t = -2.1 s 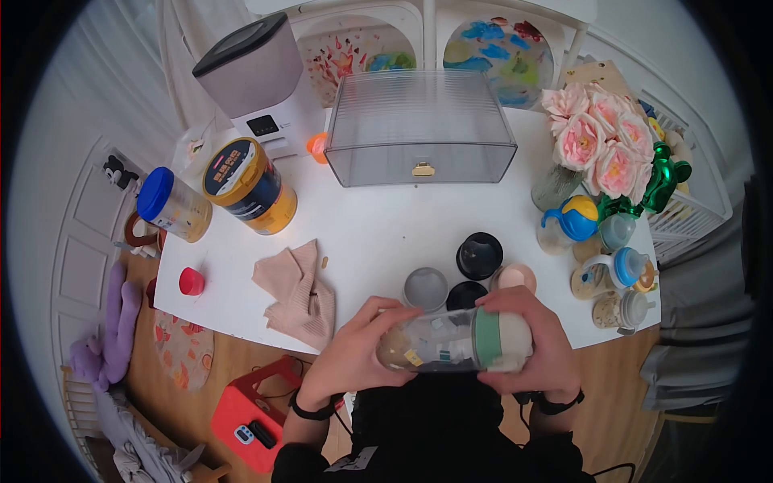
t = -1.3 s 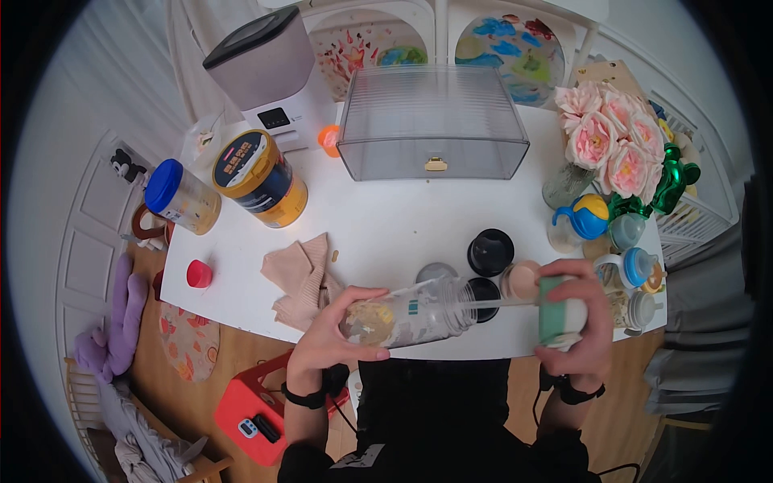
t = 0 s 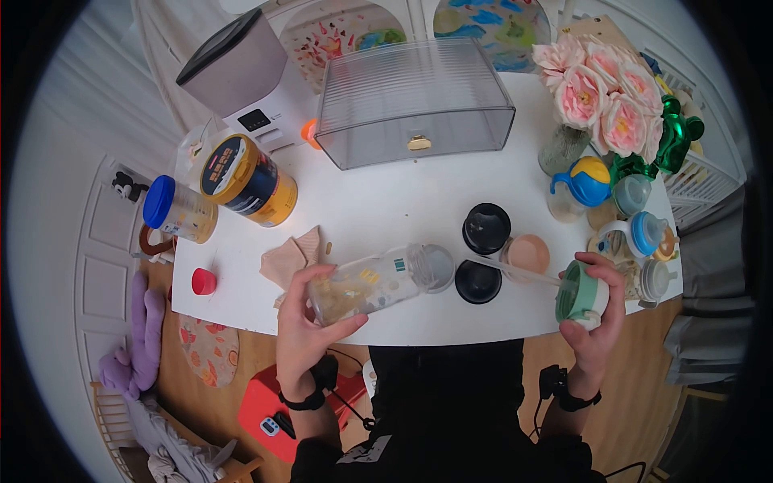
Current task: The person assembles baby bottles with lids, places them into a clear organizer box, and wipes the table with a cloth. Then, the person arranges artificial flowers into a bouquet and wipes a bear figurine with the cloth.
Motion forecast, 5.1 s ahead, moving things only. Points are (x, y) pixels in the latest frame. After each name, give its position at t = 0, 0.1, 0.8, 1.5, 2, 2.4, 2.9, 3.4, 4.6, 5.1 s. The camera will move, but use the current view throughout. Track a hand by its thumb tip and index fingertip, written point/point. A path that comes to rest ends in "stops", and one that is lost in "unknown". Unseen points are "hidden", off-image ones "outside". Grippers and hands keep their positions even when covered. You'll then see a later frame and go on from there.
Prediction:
tall clear printed bottle: (367, 285) (370, 282) (389, 273) (411, 266) (419, 263) (427, 267) (429, 295) (418, 278) (402, 302) (420, 275)
green and white straw lid: (582, 295) (583, 295) (586, 300) (588, 303) (588, 306) stops
left hand: (365, 319)/(332, 270) (367, 315)/(335, 266) (386, 304)/(346, 243) (399, 301)/(409, 216) (415, 302)/(417, 220) (426, 305)/(419, 216) (418, 326)/(432, 256) (418, 319)/(411, 237) (395, 340)/(387, 271) (423, 315)/(412, 226)

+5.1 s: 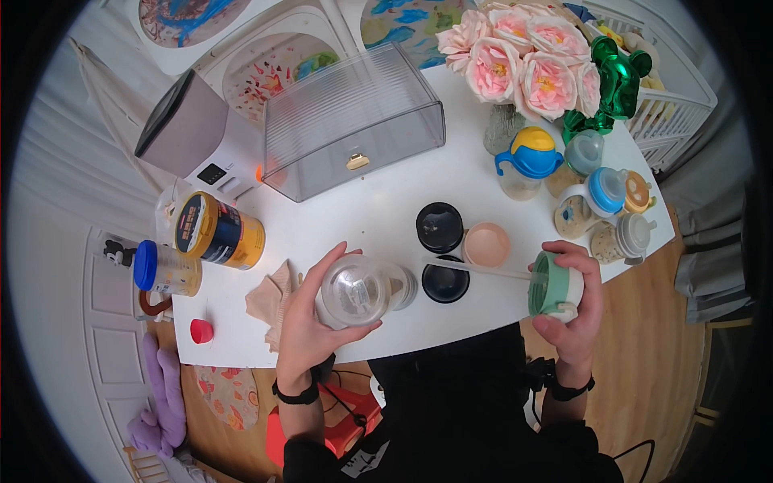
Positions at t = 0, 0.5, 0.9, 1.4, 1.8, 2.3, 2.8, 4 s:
tall clear printed bottle: (365, 290) (361, 277) (331, 279) (308, 272) (334, 296) (348, 285) (291, 264) (350, 299)
left hand: (379, 326)/(347, 246) (380, 312)/(334, 230) (310, 295)/(277, 248) (263, 290)/(293, 270) (349, 319)/(279, 258) (371, 309)/(315, 247) (250, 282)/(283, 262) (377, 319)/(272, 262)

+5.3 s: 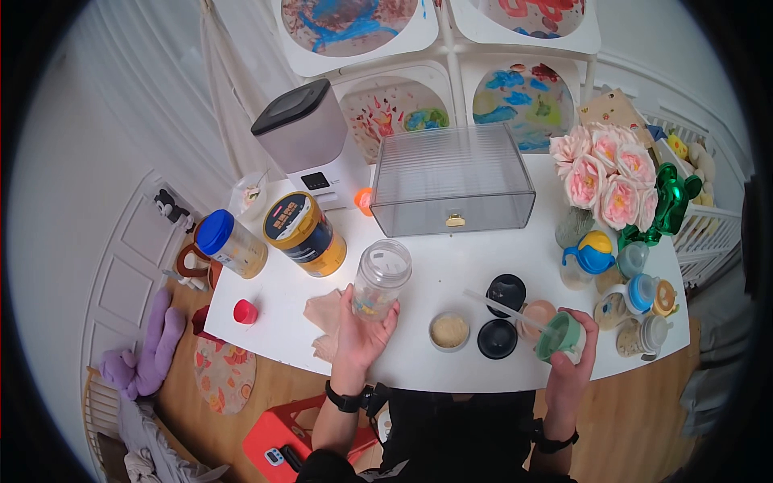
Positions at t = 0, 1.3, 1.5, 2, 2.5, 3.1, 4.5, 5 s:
tall clear printed bottle: (380, 280) (414, 310) (443, 340) (443, 371) (433, 382) (438, 373) (452, 363) (443, 362)
green and white straw lid: (560, 341) (549, 352) (514, 378) (522, 367) (516, 380) (497, 419) (532, 359) (522, 368)
left hand: (349, 286)/(381, 285) (372, 303)/(376, 284) (416, 326)/(406, 306) (437, 386)/(414, 327) (428, 385)/(410, 336) (418, 344)/(419, 347) (436, 393)/(433, 341) (421, 385)/(423, 341)
right hand: (555, 353)/(574, 312) (537, 362)/(560, 312) (487, 383)/(512, 338) (521, 364)/(529, 325) (504, 375)/(511, 335) (478, 406)/(494, 377) (512, 363)/(530, 324) (501, 371)/(508, 333)

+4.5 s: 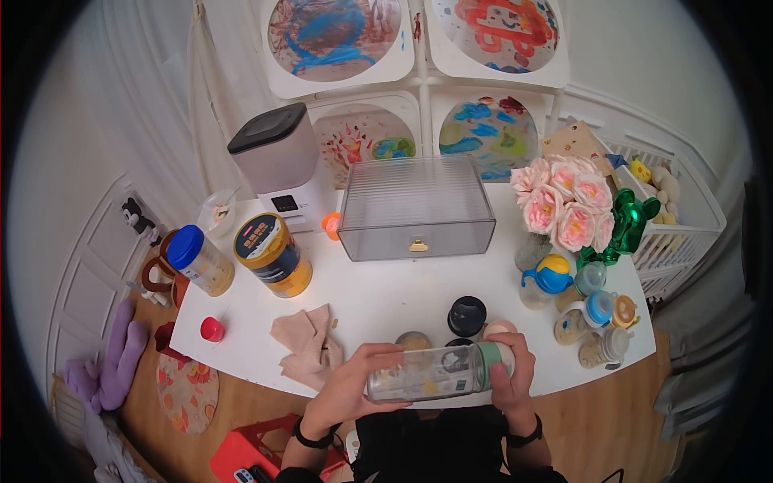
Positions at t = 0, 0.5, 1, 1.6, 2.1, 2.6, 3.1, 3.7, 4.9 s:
tall clear printed bottle: (420, 374) (409, 374) (417, 363) (343, 285) (320, 265) (327, 269) stops
green and white straw lid: (495, 365) (486, 374) (477, 372) (328, 262) (305, 243) hidden hidden (308, 242) (308, 242)
baby bottle with gray handles: (595, 350) (595, 350) (595, 350) (595, 350) (595, 350) (595, 350) (594, 349) (566, 376) (506, 367)
translucent gray straw lid: (616, 344) (616, 344) (616, 344) (616, 344) (616, 344) (616, 344) (615, 343) (593, 367) (540, 357)
left hand: (405, 405)/(400, 356) (391, 399)/(391, 357) (389, 381)/(406, 341) (361, 307)/(330, 271) (337, 284)/(309, 250) (336, 308)/(314, 278) (387, 395)/(381, 343) (412, 370)/(409, 327) (405, 363)/(389, 323)
right hand: (476, 374)/(492, 339) (466, 383)/(471, 348) (443, 381)/(462, 344) (516, 359)/(520, 337) (525, 353)/(528, 334) (601, 346)/(619, 330) (598, 348)/(626, 338) (574, 381)/(603, 356) (511, 377)/(546, 340)

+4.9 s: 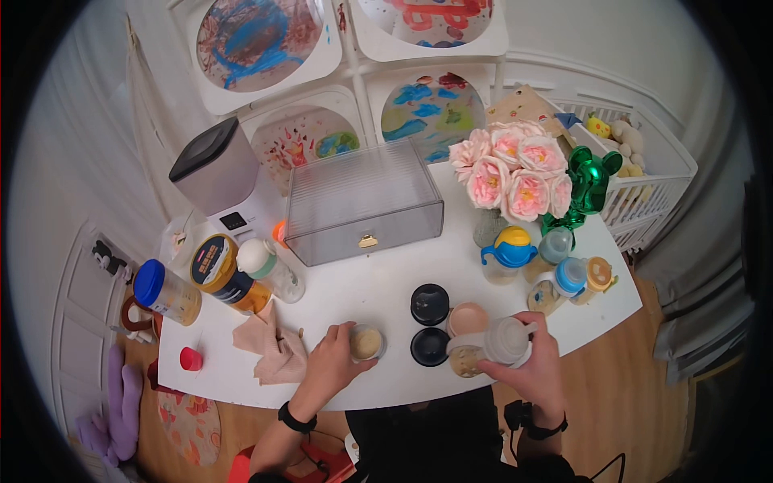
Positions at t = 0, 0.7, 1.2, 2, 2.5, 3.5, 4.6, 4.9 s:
baby bottle with gray handles: (473, 355) (387, 394) (388, 380) (382, 366) (353, 363) (325, 359) stops
translucent gray straw lid: (507, 341) (421, 370) (429, 357) (427, 340) (378, 326) (339, 287) (389, 311) (399, 308)
left hand: (374, 362)/(351, 325) (409, 420)/(401, 387) (399, 419)/(408, 374) (395, 396)/(381, 346) (318, 361)/(356, 351) (295, 365)/(327, 368) (318, 370)/(310, 357) (324, 369)/(310, 356)
right hand: (480, 365)/(513, 320) (392, 400)/(414, 346) (397, 391)/(418, 340) (405, 373)/(416, 317) (363, 377)/(343, 303) (318, 347)/(301, 264) (371, 348)/(366, 292) (380, 347)/(375, 287)

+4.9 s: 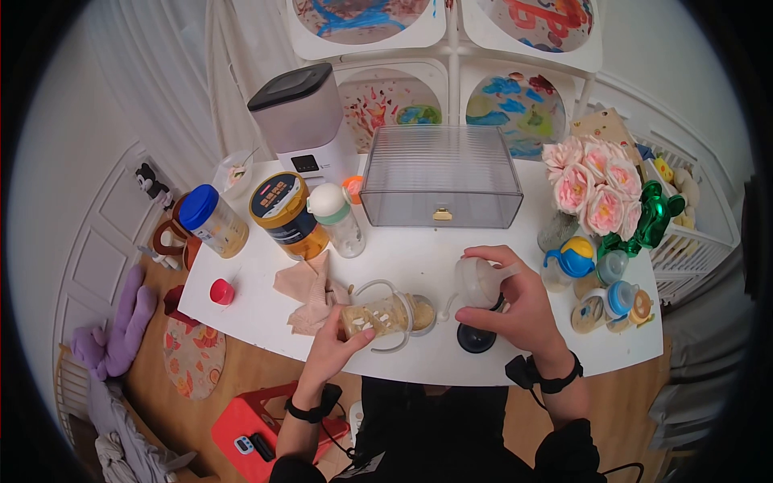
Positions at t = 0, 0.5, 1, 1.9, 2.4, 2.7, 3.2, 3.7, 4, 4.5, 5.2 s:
baby bottle with gray handles: (377, 316) (383, 313) (388, 311) (405, 303) (414, 310) (416, 316) (414, 317) (378, 303) (362, 299) (363, 290) (404, 304)
translucent gray straw lid: (477, 284) (488, 285) (492, 290) (505, 295) (512, 295) (515, 295) (517, 296) (521, 294) (520, 295) (520, 296) (530, 295)
left hand: (373, 331)/(360, 315) (385, 327)/(363, 307) (394, 323)/(369, 296) (408, 325)/(393, 284) (418, 334)/(408, 290) (418, 342)/(413, 297) (415, 341)/(414, 296) (374, 319)/(359, 283) (337, 299)/(350, 293) (335, 289)/(368, 300) (414, 318)/(388, 282)
right hand: (458, 317)/(466, 256) (466, 320)/(476, 257) (470, 327)/(481, 262) (480, 332)/(493, 266) (489, 331)/(503, 265) (492, 333)/(506, 267) (494, 332)/(508, 266) (496, 331)/(512, 266) (494, 332)/(510, 268) (495, 332)/(513, 269) (506, 328)/(522, 269)

